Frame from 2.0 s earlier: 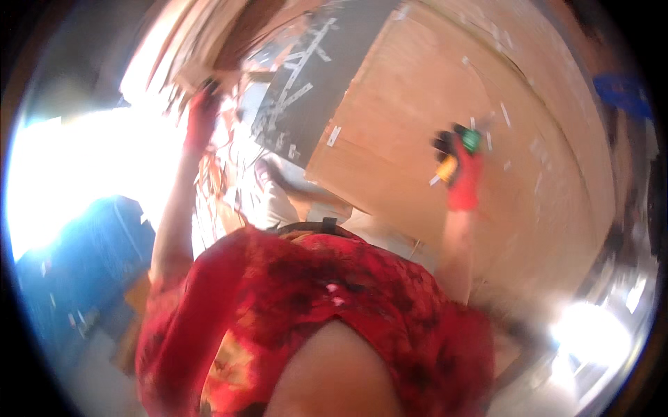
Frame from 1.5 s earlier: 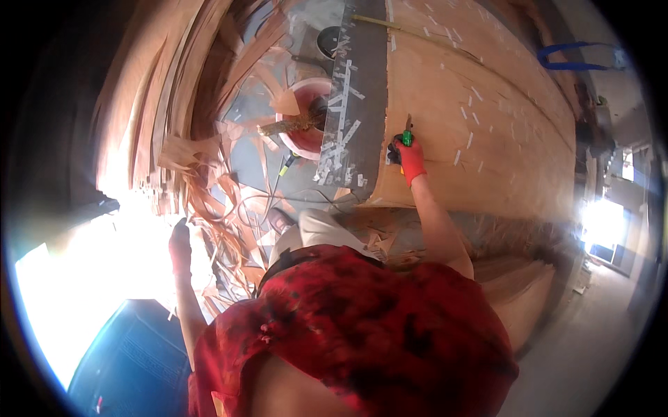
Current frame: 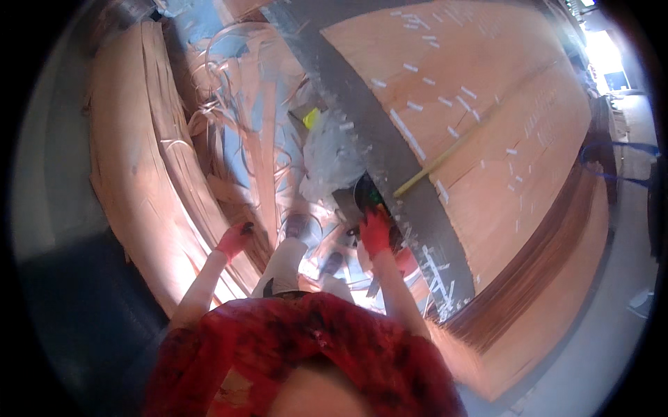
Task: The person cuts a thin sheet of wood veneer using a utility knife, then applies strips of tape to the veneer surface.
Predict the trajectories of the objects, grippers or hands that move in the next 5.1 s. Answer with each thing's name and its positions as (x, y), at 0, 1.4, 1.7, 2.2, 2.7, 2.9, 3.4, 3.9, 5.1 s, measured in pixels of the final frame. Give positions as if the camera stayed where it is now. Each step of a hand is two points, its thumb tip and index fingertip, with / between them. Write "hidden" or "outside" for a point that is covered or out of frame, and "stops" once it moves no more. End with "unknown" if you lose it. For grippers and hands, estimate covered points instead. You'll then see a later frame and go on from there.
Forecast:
large taped veneer sheet: (485, 125) (499, 104) (525, 138) (531, 166) (511, 166) (511, 176) (526, 202) (537, 205) (571, 312)
long bamboo stick: (475, 127) (507, 114) (490, 133) (421, 182) (419, 188) (404, 199) (414, 214) (445, 219) (517, 349)
left hand: (251, 231)/(252, 224) (423, 29)/(423, 23) (513, 94)/(511, 71) (530, 222)/(540, 200) (485, 256)/(490, 248) (479, 278)/(486, 264) (431, 221)/(427, 228) (463, 265)/(457, 264) (462, 300)/(460, 302)
right hand: (364, 217)/(369, 203) (424, 203)/(408, 200) (428, 190)/(410, 186) (423, 198)/(405, 196) (423, 212)/(411, 203) (423, 210)/(410, 201) (439, 219)/(433, 216) (480, 193)/(488, 193) (547, 388)/(551, 381)

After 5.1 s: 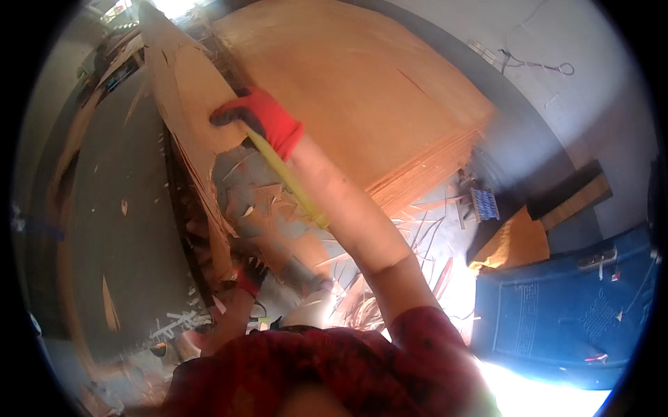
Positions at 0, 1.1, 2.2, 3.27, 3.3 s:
large taped veneer sheet: (190, 109) (421, 54) (411, 64) (401, 68) (403, 68)
long bamboo stick: (277, 167) (515, 105) (515, 128) (496, 127) (498, 126)
left hand: (246, 255)/(256, 251) (315, 174)/(312, 167) (359, 183)/(354, 180) (347, 189)/(343, 188) (350, 188)/(346, 186)
right hand: (219, 116)/(217, 110) (499, 83)/(491, 75) (492, 105)/(486, 95) (472, 104)/(465, 97) (474, 104)/(468, 97)

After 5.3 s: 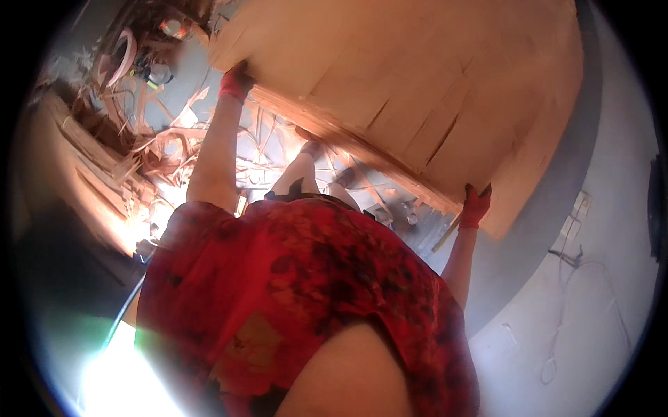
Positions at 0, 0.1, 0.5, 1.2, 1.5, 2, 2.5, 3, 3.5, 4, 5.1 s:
large taped veneer sheet: (423, 63) (431, 77) (465, 54) stops
long bamboo stick: (447, 234) (445, 240) (418, 207) (436, 212) (445, 231) (461, 250) (453, 241) (453, 233) (458, 235) (475, 250) (489, 263)
left hand: (262, 70)/(259, 60) (252, 60)/(257, 54) (302, 70)/(300, 57) (385, 106)/(395, 83) (385, 107)/(394, 83) (384, 106)/(394, 83) (381, 102)/(391, 80) (379, 100)/(388, 77) (382, 103)/(392, 81) (379, 101)/(389, 79) (383, 104)/(395, 83)
right hand: (470, 190)/(484, 184) (468, 191)/(484, 186) (460, 238)/(461, 235) (427, 220)/(420, 218) (423, 245)/(417, 245) (432, 272)/(426, 274) (430, 255)/(426, 253) (432, 247)/(430, 236) (438, 247)/(438, 239) (456, 259)/(458, 251) (469, 270)/(473, 266)

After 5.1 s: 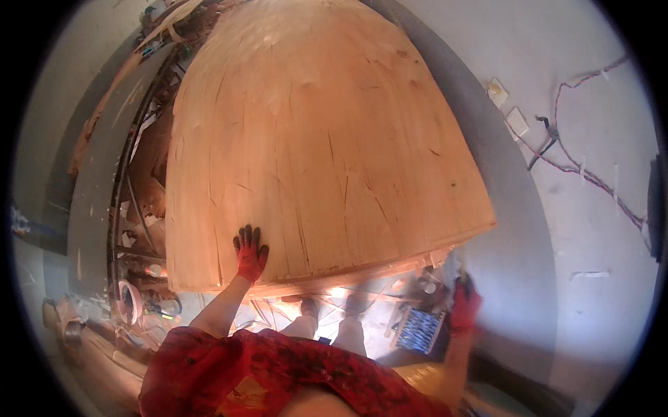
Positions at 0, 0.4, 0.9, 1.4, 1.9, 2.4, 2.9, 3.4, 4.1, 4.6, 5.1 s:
long bamboo stick: (460, 261) (393, 166) (354, 148) stops
small veneer sliver: hidden hidden hidden (384, 55) (384, 55) (382, 66) (394, 74) (419, 72) hidden hidden hidden
left hand: (266, 247)/(258, 228) (266, 247)/(257, 228) (268, 232)/(257, 214) (376, 107)/(371, 91) (380, 112)/(373, 98) (380, 112)/(373, 97) (378, 113)/(372, 98) (378, 112)/(372, 98) (381, 108)/(375, 95) (407, 91)/(401, 96) (405, 96)/(396, 97)
right hand: (460, 284)/(465, 275) (405, 263)/(404, 258) (440, 247)/(453, 236) (418, 89)/(420, 78) (387, 61)/(390, 50) (387, 73)/(387, 66) (394, 87)/(403, 72) (427, 81)/(431, 73) (408, 99)/(412, 94) (410, 98)/(412, 89) (407, 91)/(405, 74)

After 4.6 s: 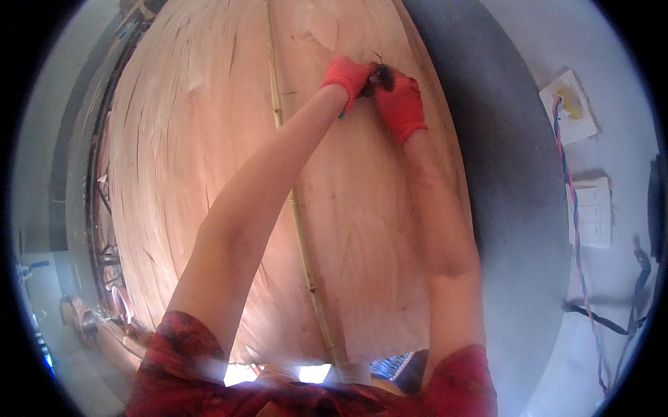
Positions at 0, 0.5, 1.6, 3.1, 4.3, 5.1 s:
left hand: (375, 65)/(365, 74) (377, 73)/(363, 74) (373, 69)/(368, 73) (189, 369)/(190, 363) (169, 329)/(146, 311) (167, 323)/(165, 318)
right hand: (380, 80)/(387, 62) (382, 62)/(380, 32) (386, 110)/(400, 83) (176, 299)/(167, 275) (142, 280)/(137, 257) (154, 282)/(149, 264)

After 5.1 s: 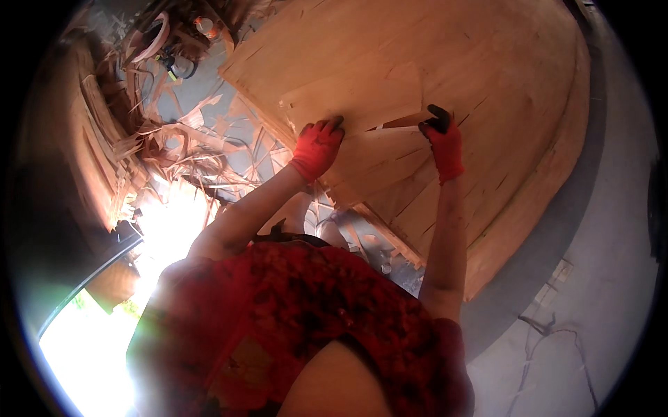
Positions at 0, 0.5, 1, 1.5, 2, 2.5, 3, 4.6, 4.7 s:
long bamboo stick: (522, 188) (522, 188) (522, 188) (522, 188) (522, 188) (505, 215) (456, 189) hidden hidden
broad veneer scrap: (360, 141) (259, 134) (212, 187) hidden hidden hidden hidden hidden hidden
left hand: (338, 139)/(340, 132) (214, 180)/(215, 172) (192, 209)/(191, 212) (263, 154)/(264, 138) (438, 197)/(453, 172) (440, 193)/(452, 174) (216, 170)/(216, 156) (62, 95)/(63, 95) (60, 96)/(61, 96)
right hand: (422, 124)/(428, 108) (379, 193)/(383, 171) (427, 230)/(455, 236) (451, 225)/(471, 223) (453, 255)/(470, 252) (461, 262)/(476, 257) (434, 200)/(427, 210) outside outside

